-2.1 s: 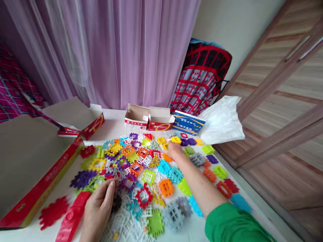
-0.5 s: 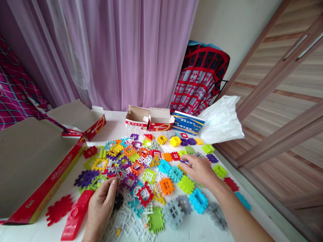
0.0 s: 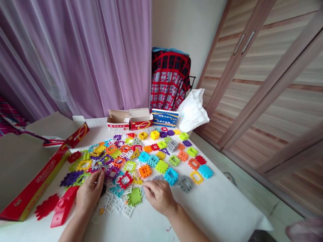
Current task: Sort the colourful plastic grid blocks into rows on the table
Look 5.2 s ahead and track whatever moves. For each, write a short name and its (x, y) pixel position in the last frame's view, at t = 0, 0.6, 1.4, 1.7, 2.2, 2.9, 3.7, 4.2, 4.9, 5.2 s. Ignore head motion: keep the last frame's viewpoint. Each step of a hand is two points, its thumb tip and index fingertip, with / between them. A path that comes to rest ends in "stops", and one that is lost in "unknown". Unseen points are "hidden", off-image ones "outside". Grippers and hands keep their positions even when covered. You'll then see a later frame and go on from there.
left hand: (104, 174)/(103, 174) (105, 206)/(102, 193) (84, 195)/(86, 183) (93, 192)/(92, 184) (94, 190)/(94, 186) stops
right hand: (147, 186)/(143, 189) (142, 203)/(139, 209) (141, 209)/(140, 215) (143, 212)/(139, 217) (151, 204)/(147, 205) (139, 158)/(140, 155) (139, 152)/(139, 154) (142, 161)/(142, 155) (143, 162)/(142, 155) (140, 159)/(141, 153)

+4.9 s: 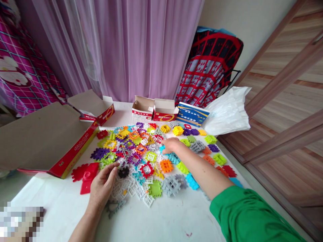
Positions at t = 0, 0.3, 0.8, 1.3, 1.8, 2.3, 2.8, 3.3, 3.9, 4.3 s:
left hand: (117, 168)/(117, 165) (117, 169)/(117, 165) (117, 168)/(118, 165) (117, 169)/(117, 165) (117, 169)/(117, 165) (117, 169)/(118, 166) (117, 168)/(118, 165) (118, 170)/(120, 166) (139, 173)/(137, 164) (146, 175)/(142, 164)
right hand: (164, 154)/(162, 147) (161, 151)/(161, 145) (166, 158)/(159, 145) (167, 156)/(162, 147) (167, 156)/(160, 147) (168, 156)/(162, 147) (169, 154)/(163, 145) (172, 161)/(168, 161) (190, 162)/(186, 161) (191, 161)/(184, 159)

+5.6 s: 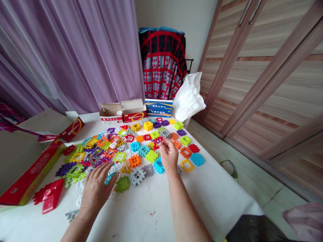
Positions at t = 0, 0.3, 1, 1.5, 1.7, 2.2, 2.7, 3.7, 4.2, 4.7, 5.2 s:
red square frame block: (158, 143) (162, 142) (175, 152) (174, 159) stops
left hand: (117, 174)/(114, 164) (112, 183)/(112, 175) (114, 183)/(115, 176) (114, 183)/(115, 176) (114, 183)/(115, 177) (113, 183)/(115, 177) (114, 184)/(116, 177) (113, 182)/(116, 176) (112, 180)/(117, 175) (102, 174)/(103, 168) (107, 166)/(103, 160)
right hand: (160, 143)/(160, 140) (165, 141)/(165, 139) (180, 152)/(178, 153) (179, 154)/(178, 156) (165, 143)/(163, 142) (147, 140)/(144, 138) (150, 133)/(147, 133) (147, 135)/(146, 133) (128, 150)/(124, 149) (145, 134)/(143, 133) (154, 129)/(151, 128)

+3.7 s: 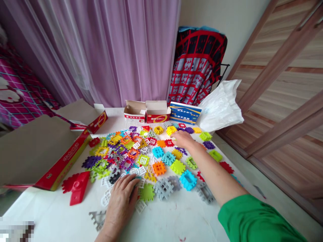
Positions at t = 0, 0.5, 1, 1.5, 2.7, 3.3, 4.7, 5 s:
purple square frame block: hidden (126, 167) (126, 165) (126, 164) (163, 151) (189, 152) (211, 162) (229, 176)
left hand: (137, 188)/(139, 181) (137, 185)/(141, 180) (126, 177)/(127, 169) (131, 168)/(126, 160) (139, 163)/(145, 161) (156, 205)/(153, 184) (143, 197)/(146, 185) (139, 197)/(143, 187)
right hand: (172, 141)/(170, 138) (160, 157)/(155, 155) (186, 145)/(181, 142) (197, 140)/(191, 138) (164, 157)/(160, 144) (190, 159)/(188, 145) (213, 168)/(214, 157) (234, 184)/(230, 171)

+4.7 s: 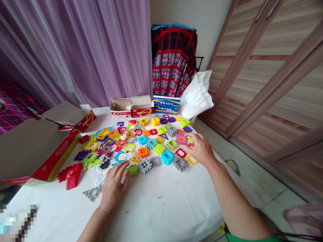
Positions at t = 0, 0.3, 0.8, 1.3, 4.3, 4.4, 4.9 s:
purple square frame block: (182, 140) (198, 149) (201, 164) (199, 170) (146, 127) hidden hidden
left hand: (129, 172)/(130, 163) (126, 173)/(128, 165) (125, 172)/(126, 165) (125, 173)/(126, 166) (121, 173)/(123, 164) (121, 173)/(123, 164) (113, 170)/(115, 162)
right hand: (184, 145)/(185, 136) (201, 155)/(199, 146) (205, 170)/(201, 159) (206, 176)/(197, 168) (147, 129)/(147, 127) (146, 128)/(144, 127) (141, 132)/(138, 129)

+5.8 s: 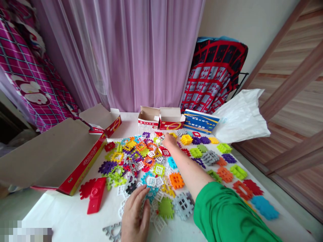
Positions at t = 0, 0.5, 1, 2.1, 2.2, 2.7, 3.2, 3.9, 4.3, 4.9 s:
grey flat grid piece: (159, 142) (162, 142) (166, 143) (155, 168) (156, 167) (159, 169) (149, 171) (146, 187) (145, 191) (157, 173)
grey flat frame piece: (130, 166) (130, 166) (130, 166) (131, 176) (132, 176) (135, 183) (138, 182) (143, 187) (144, 192) (131, 174)
left hand: (146, 203)/(149, 191) (145, 200)/(148, 190) (145, 200)/(147, 189) (139, 187)/(136, 185) (138, 187)/(136, 183) (135, 186)/(136, 182) (131, 184)/(137, 182) (144, 193)/(140, 183) (148, 197)/(147, 188) (140, 191)/(139, 184)
right hand: (164, 141)/(164, 137) (162, 144)/(165, 139) (164, 145)/(165, 145) (154, 175)/(155, 165) (156, 173)/(156, 165) (158, 174)/(158, 167) (146, 178)/(143, 169) (149, 183)/(146, 178) (148, 187)/(145, 182) (160, 173)/(161, 170)

